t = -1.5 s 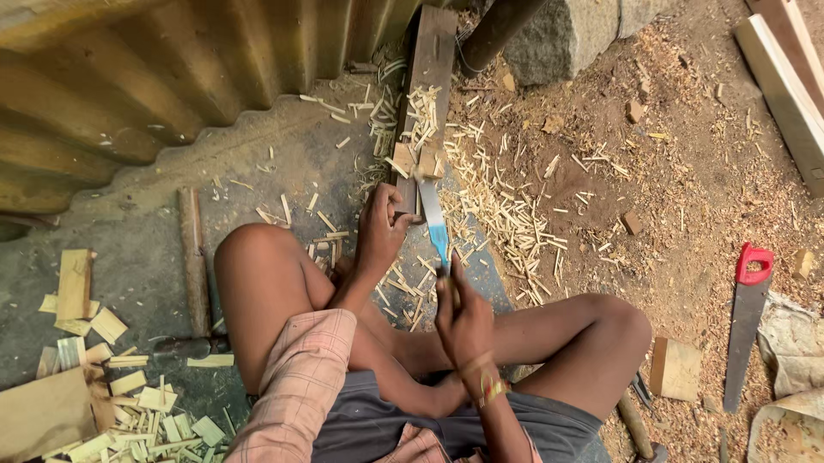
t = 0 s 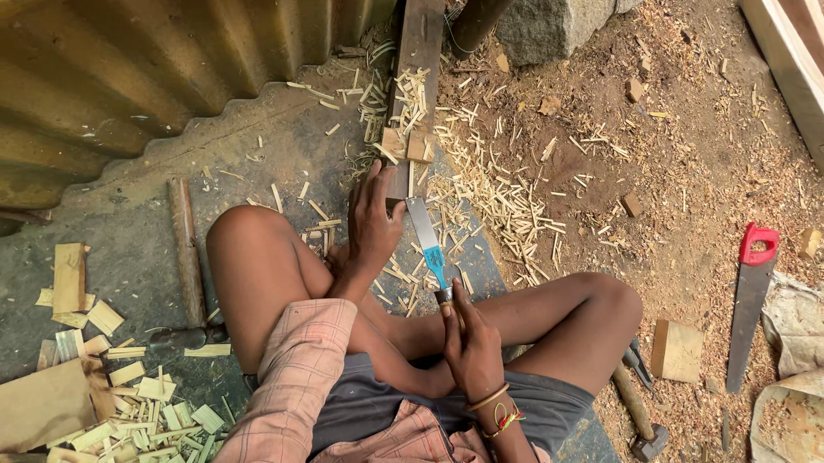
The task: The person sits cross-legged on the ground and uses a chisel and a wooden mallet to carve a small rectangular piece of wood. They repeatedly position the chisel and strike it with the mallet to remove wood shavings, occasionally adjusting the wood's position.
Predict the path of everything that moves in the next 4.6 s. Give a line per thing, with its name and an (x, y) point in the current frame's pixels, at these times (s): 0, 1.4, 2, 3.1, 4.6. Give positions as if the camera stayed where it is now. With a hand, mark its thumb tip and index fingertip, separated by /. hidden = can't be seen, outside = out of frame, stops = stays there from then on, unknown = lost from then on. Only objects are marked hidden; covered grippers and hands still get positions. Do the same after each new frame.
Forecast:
chisel with blue neck and wooden handle: (436, 268) (450, 248) (453, 258) (464, 258) (429, 252)
left hand: (401, 203)/(390, 167) (403, 204)/(380, 169) (401, 199)/(410, 188) (405, 198)/(406, 187) (397, 194)/(387, 164)
right hand: (446, 307)/(456, 274) (455, 297)/(466, 260) (463, 306)/(472, 275) (471, 301)/(480, 274) (440, 292)/(447, 265)

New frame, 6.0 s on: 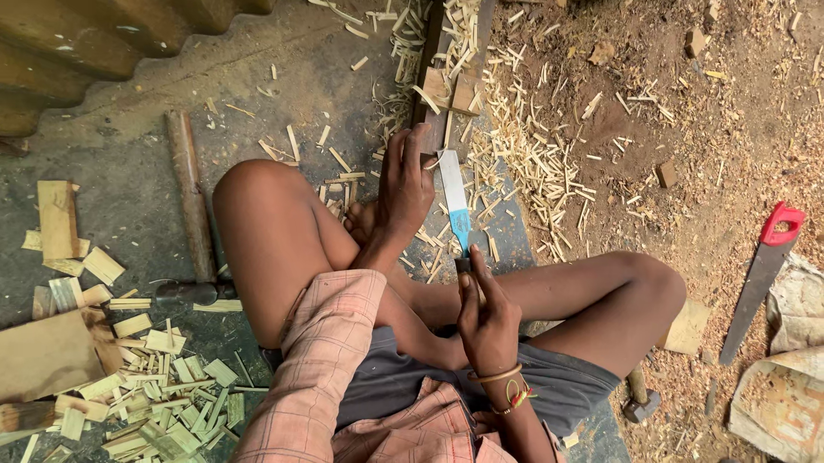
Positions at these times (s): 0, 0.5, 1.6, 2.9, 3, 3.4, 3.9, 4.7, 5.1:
chisel with blue neck and wooden handle: (461, 229) (454, 196) (459, 193) (460, 208) (459, 234) (455, 206) (474, 224) (472, 212) (481, 213)
left hand: (417, 165)/(422, 123) (428, 164)/(421, 133) (427, 165)/(423, 133) (429, 159)/(423, 129) (428, 158)/(423, 126) (429, 157)/(428, 124) (435, 162)/(445, 139) (436, 162)/(441, 144) (432, 157)/(438, 144)
right hand: (467, 276)/(475, 245) (460, 236)/(472, 205) (464, 244)/(473, 216) (463, 267)/(469, 235) (462, 265)/(467, 232) (456, 255)/(462, 220) (476, 270)/(485, 238) (478, 264)/(484, 235) (485, 262)/(491, 232)

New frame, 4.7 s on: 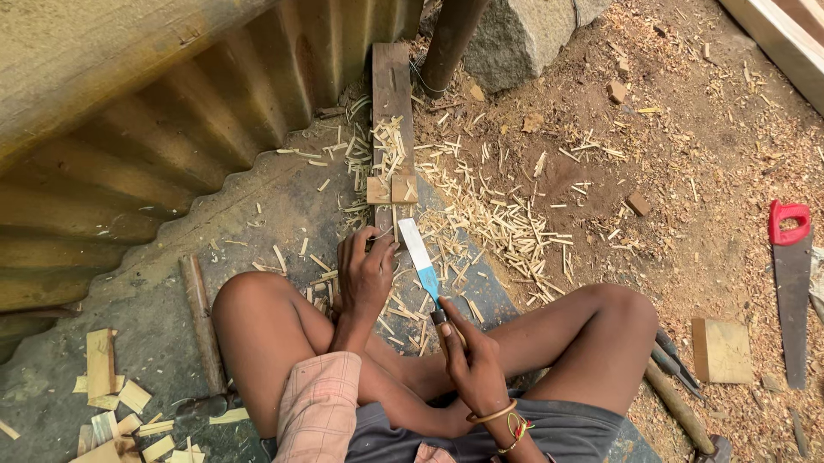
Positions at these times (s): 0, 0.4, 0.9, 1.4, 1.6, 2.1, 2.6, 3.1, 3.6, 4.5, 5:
chisel with blue neck and wooden handle: (429, 283) (435, 282) (418, 287) (435, 279) (428, 293) (422, 293) (411, 264) (473, 310) (472, 290) (558, 357) (564, 345)
thin wooden peg: (395, 224) (389, 220) (393, 216) (391, 219) (391, 217) (393, 216) (389, 222) (393, 223) (400, 257) (484, 258) (502, 264)
left hand: (389, 249)/(388, 234) (383, 246)/(384, 235) (387, 243)/(381, 240) (394, 239)/(376, 236) (394, 239)/(373, 231) (391, 243)/(374, 228) (390, 240)/(375, 225) (401, 248)/(385, 232) (388, 265)/(390, 255) (477, 282)/(484, 277) (486, 282)/(492, 276)
right hand: (446, 329)/(447, 301) (450, 326)/(450, 297) (435, 328)/(435, 299) (451, 323)/(450, 293) (447, 337)/(445, 306) (437, 336)/(434, 304) (419, 302)/(417, 271) (485, 352)/(484, 325) (481, 329)/(476, 302) (543, 405)/(557, 374) (543, 393)/(557, 365)

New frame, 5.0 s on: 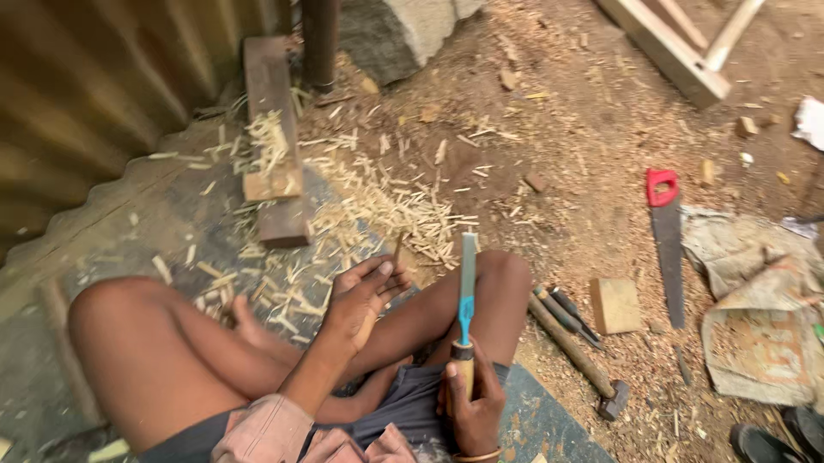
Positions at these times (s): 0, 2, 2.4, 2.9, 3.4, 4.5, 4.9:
chisel with blue neck and wooden handle: (466, 316) (532, 416) (521, 370) (475, 341) (479, 344) (394, 304) (362, 322)
thin wooden peg: hidden hidden hidden hidden (251, 278) (291, 237) (293, 237)
left hand: (384, 268)/(392, 263) (221, 330)/(219, 333) (208, 309)/(205, 312) (190, 323)/(194, 322) (246, 281)/(248, 274) (291, 253)/(278, 258) (292, 249)/(279, 253)
right hand: (450, 365)/(464, 336) (487, 401)/(496, 401) (475, 402)/(482, 400) (448, 387)/(450, 388) (452, 385)/(453, 386) (391, 364)/(400, 339) (370, 373)/(378, 340)

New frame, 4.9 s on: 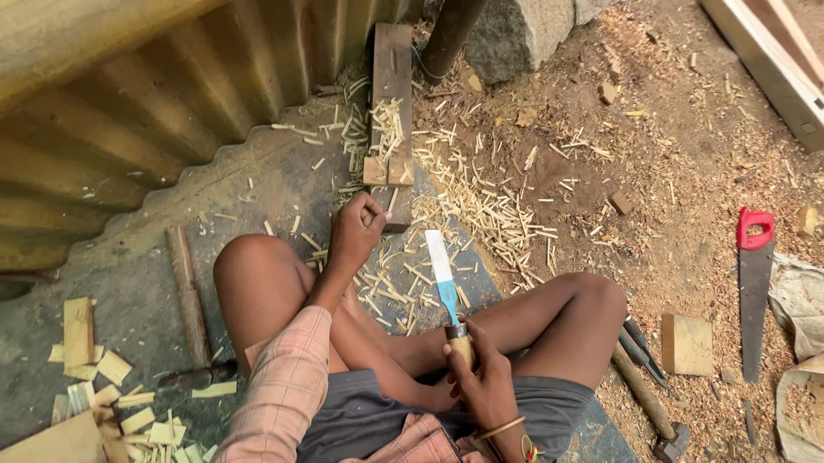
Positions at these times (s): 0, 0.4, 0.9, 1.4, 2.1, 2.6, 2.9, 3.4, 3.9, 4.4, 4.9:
chisel with blue neck and wooden handle: (448, 297) (438, 283) (418, 271) (419, 266) (414, 253) (427, 251) (439, 277) (429, 273) (418, 264) (417, 258) (414, 249)
left hand: (388, 212)/(376, 214) (396, 214)/(375, 215) (396, 272)/(396, 236) (420, 305)/(406, 243) (416, 290)/(400, 231) (390, 238)/(394, 212) (392, 238)/(393, 211) (394, 237)/(389, 208) (405, 271)/(404, 236) (404, 269)/(401, 232) (415, 269)/(400, 219)
right hand: (451, 347)/(460, 318) (439, 343)/(456, 300) (426, 323)/(440, 283) (427, 315)/(429, 274) (416, 297)/(422, 264) (433, 293)/(451, 265) (446, 329)/(460, 298) (437, 318)/(446, 283) (427, 313)/(429, 275) (425, 307)/(425, 268) (417, 294)/(421, 255)

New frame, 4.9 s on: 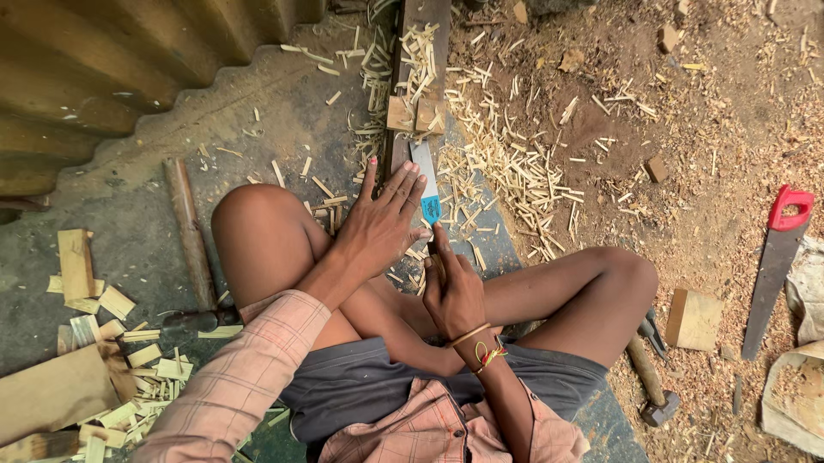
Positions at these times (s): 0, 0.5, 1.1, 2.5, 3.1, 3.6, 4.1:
chisel with blue neck and wooden handle: (431, 212) (431, 217) (451, 246) (429, 208) (472, 234) (458, 242) (443, 231)
thin wooden peg: (411, 149) (414, 153) (418, 157) (409, 145) (418, 152) (421, 163) (411, 169)
left hand: (430, 234)/(420, 176) (420, 222)/(420, 173) (397, 205)/(412, 159) (398, 193)/(404, 152) (418, 179)/(407, 160) (413, 179)/(407, 177) (413, 182)/(407, 177)
right hand: (429, 261)/(439, 220) (434, 261)/(441, 222) (455, 292)/(464, 255) (422, 257)/(433, 217) (466, 284)/(481, 246) (459, 289)/(470, 250) (449, 280)/(453, 242)

